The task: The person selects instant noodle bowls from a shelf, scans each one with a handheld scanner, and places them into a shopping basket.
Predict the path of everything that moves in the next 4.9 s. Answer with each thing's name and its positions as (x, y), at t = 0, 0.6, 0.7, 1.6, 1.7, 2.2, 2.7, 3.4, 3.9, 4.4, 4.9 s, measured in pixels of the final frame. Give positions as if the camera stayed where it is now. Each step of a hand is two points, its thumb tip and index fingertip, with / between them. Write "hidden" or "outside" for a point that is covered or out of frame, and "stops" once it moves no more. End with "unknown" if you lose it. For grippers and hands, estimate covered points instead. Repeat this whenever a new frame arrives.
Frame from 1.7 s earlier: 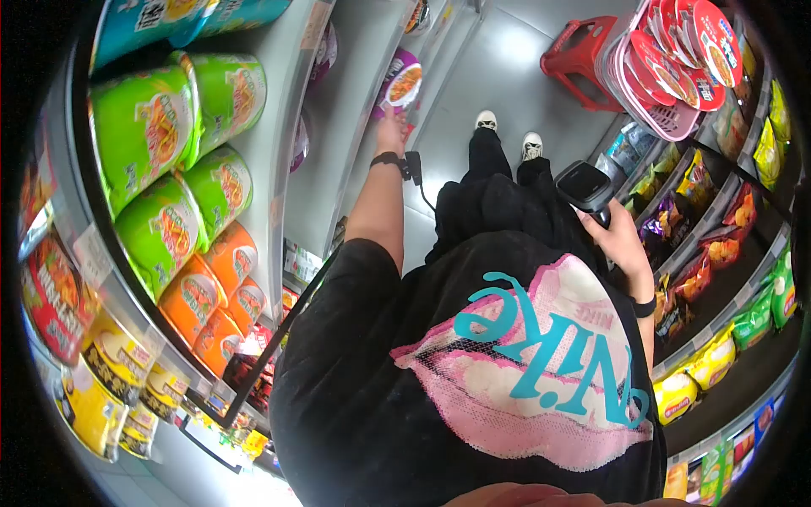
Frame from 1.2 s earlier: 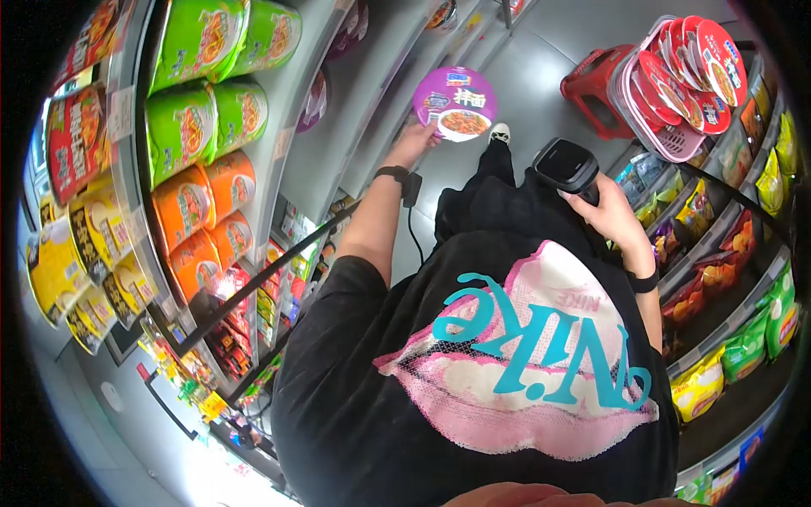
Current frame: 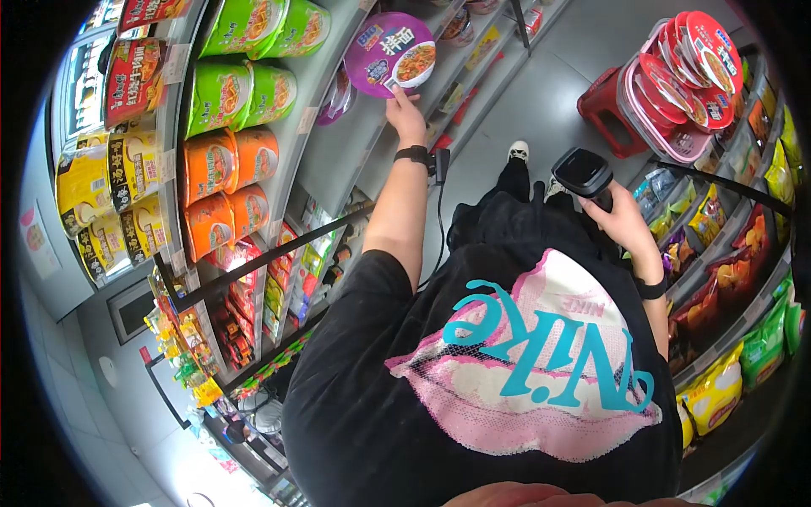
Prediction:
black handheld barcode scanner: (583, 174) (580, 174) (579, 173) (573, 168) (574, 168) (576, 167) (576, 165) (575, 163) (581, 172) (591, 186) (600, 172)
purple instant noodle bowl: (390, 55) (394, 43) (394, 41) (391, 34) (392, 33) (393, 31) (402, 30) (401, 32) (403, 41) stops
left hand: (397, 86)/(407, 88) (399, 72)/(411, 73) (399, 70)/(411, 71) (396, 60)/(408, 64) (396, 60)/(408, 64) (396, 57)/(410, 62) (402, 56)/(412, 65) (391, 64)/(391, 66) (397, 132)/(403, 129) (436, 205)/(436, 207) (429, 146)/(433, 147)

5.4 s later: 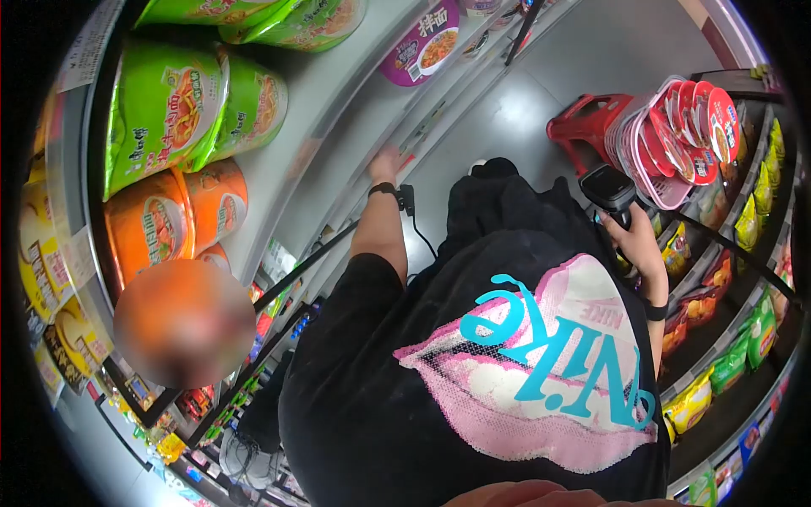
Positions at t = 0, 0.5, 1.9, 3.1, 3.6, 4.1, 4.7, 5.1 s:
black handheld barcode scanner: (608, 190) (607, 173) (614, 223) (602, 274) (613, 260) (615, 244) (607, 227) (603, 223)
purple instant noodle bowl: hidden hidden (386, 155) (412, 176) (310, 137) (313, 116) (319, 118) (325, 125)
left hand: (386, 147)/(384, 141) (391, 149)/(387, 148) (364, 167)/(372, 169) (410, 232)/(412, 234) (298, 190)/(318, 187) (282, 152)/(287, 149) (286, 159)/(301, 153) (417, 191)/(423, 207)
right hand: (604, 216)/(612, 213) (599, 197)/(606, 190) (612, 249)/(616, 242) (606, 306)/(602, 278) (616, 291)/(614, 266) (617, 277)/(615, 253) (610, 260)/(609, 238) (605, 254)/(605, 233)

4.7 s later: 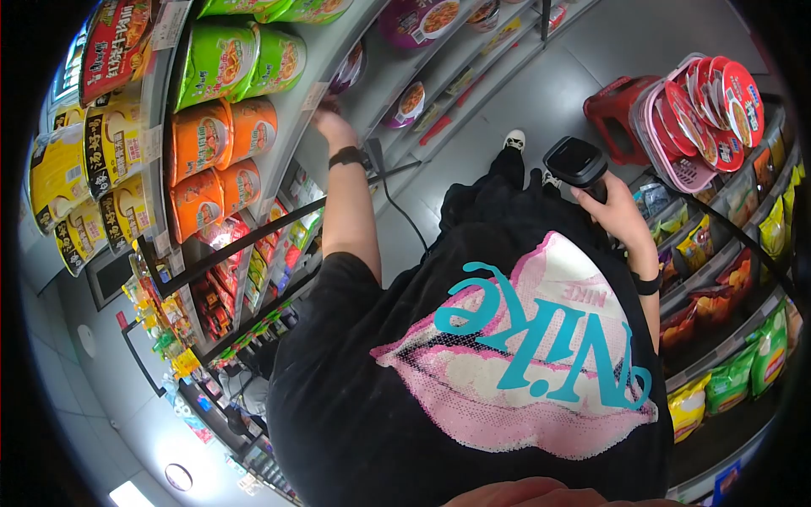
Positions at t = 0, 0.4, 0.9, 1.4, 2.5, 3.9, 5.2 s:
black handheld barcode scanner: (577, 164) (573, 159) (577, 151) (562, 138) (572, 175) (570, 178) (582, 198)
purple instant noodle bowl: (407, 105) (407, 105) (407, 105) (408, 101) (442, 119) (360, 81) (363, 84)
left hand: (314, 97)/(326, 93) (426, 134)/(433, 150) (392, 127)/(402, 135) (401, 117)/(405, 122) (431, 142)/(432, 147) (356, 105)/(366, 113) (411, 181)/(415, 189)
right hand: (577, 194)/(583, 177) (572, 188)/(579, 172) (569, 177)/(578, 170) (555, 164)/(567, 153) (573, 202)/(579, 186) (569, 206)/(578, 189) (584, 229)/(589, 209)

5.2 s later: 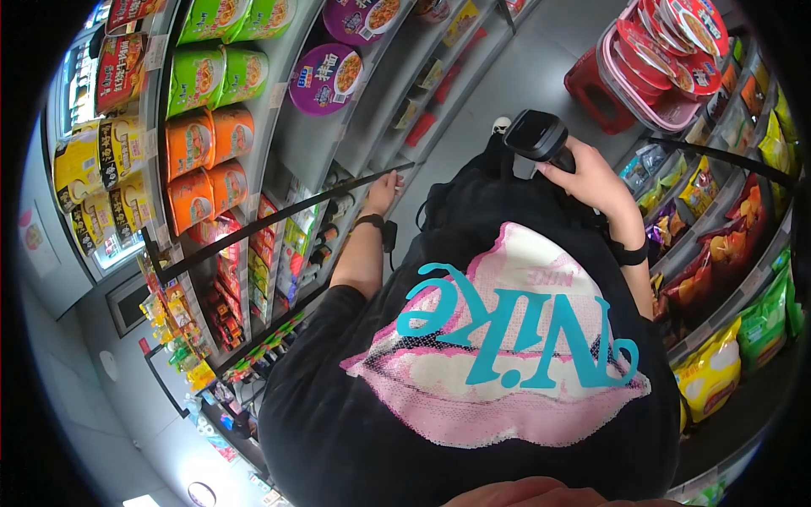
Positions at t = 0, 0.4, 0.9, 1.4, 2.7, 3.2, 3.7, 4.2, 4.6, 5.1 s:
black handheld barcode scanner: (537, 138) (547, 149) (481, 150) (454, 146) (466, 157) (487, 166) (475, 198) (491, 186) (492, 182) (475, 163)
purple instant noodle bowl: hidden hidden hidden hidden (350, 138) (361, 140) (418, 168) (340, 171) (301, 163) (293, 143)
left hand: (394, 171)/(400, 179) (391, 155)/(400, 161) (372, 149)/(384, 151) (371, 138)/(373, 137) (363, 148)/(372, 148) (367, 152)/(380, 159) (413, 176)/(419, 183) (346, 190)/(361, 193) (310, 177)/(327, 174) (296, 159)/(315, 155)
right hand: (545, 168)/(551, 150) (545, 181)/(554, 164) (477, 179)/(493, 164) (448, 171)/(464, 155) (457, 181)/(476, 173) (484, 194)/(498, 178) (487, 224)/(488, 201) (501, 217)/(502, 191) (499, 211)/(505, 188) (479, 190)/(490, 172)

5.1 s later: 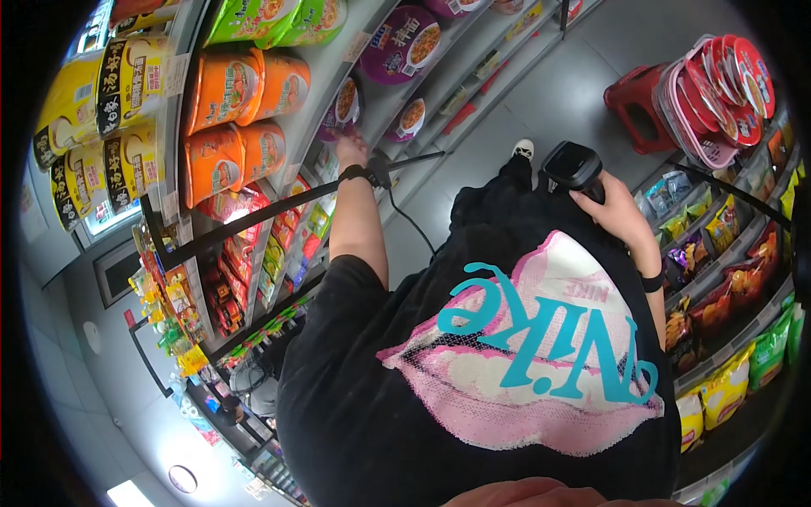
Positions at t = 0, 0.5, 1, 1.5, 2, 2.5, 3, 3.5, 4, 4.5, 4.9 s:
black handheld barcode scanner: (573, 167) (559, 153) (554, 150) (555, 152) (583, 169) (643, 165) (657, 160) (629, 164) (548, 167) (534, 174) (535, 179)
purple instant noodle bowl: (341, 109) (339, 107) (339, 102) (339, 96) stops
left hand: (332, 129)/(355, 127) (335, 117)/(351, 113) (333, 105)/(343, 104) (333, 108)/(342, 106) (348, 126)/(356, 127) (426, 159)/(420, 160) (455, 150)/(448, 153) (427, 176)/(425, 178) (412, 153)/(418, 158) (402, 124)/(412, 128) (403, 121)/(414, 128)
right hand: (577, 197)/(582, 179) (562, 181)/(570, 164) (558, 175)/(567, 160) (557, 176)/(568, 164) (584, 197)/(589, 181) (634, 187)/(632, 181) (648, 177)/(643, 176) (617, 184)/(617, 183) (542, 191)/(554, 180) (526, 200)/(540, 185) (529, 203)/(542, 187)

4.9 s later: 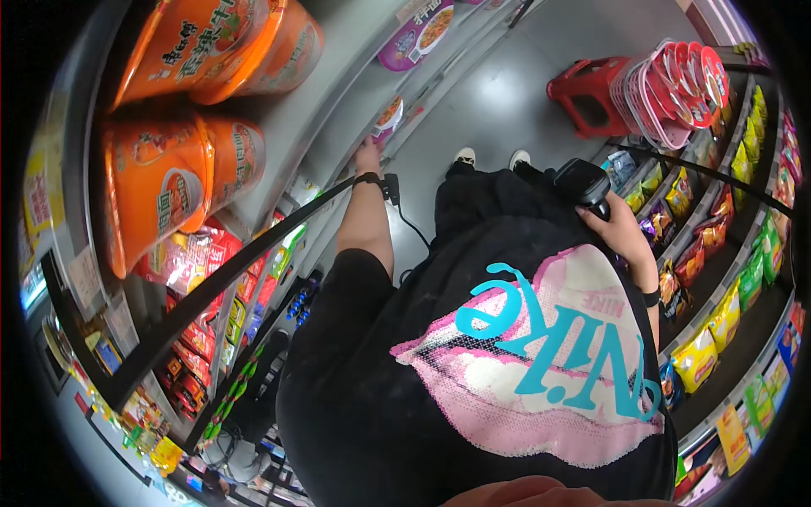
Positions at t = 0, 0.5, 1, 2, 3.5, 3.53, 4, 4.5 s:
black handheld barcode scanner: (582, 185) (608, 182) (634, 189) (624, 158) (585, 138) (585, 138) (584, 131) (587, 128)
purple instant noodle bowl: (387, 123) (445, 156) (448, 192) (347, 127) (358, 129) stops
left hand: (365, 130)/(376, 138) (419, 176)/(425, 189) (421, 219)/(422, 220) (332, 157)/(345, 163) (337, 153)/(342, 161) (337, 152)/(341, 162) (311, 155)/(296, 152) unknown
right hand: (582, 212)/(587, 193) (615, 210)/(613, 187) (643, 216)/(636, 194) (629, 186)/(626, 172) (591, 163)/(592, 155) (591, 162)/(592, 154) (592, 155)/(593, 146) (595, 151)/(595, 142)

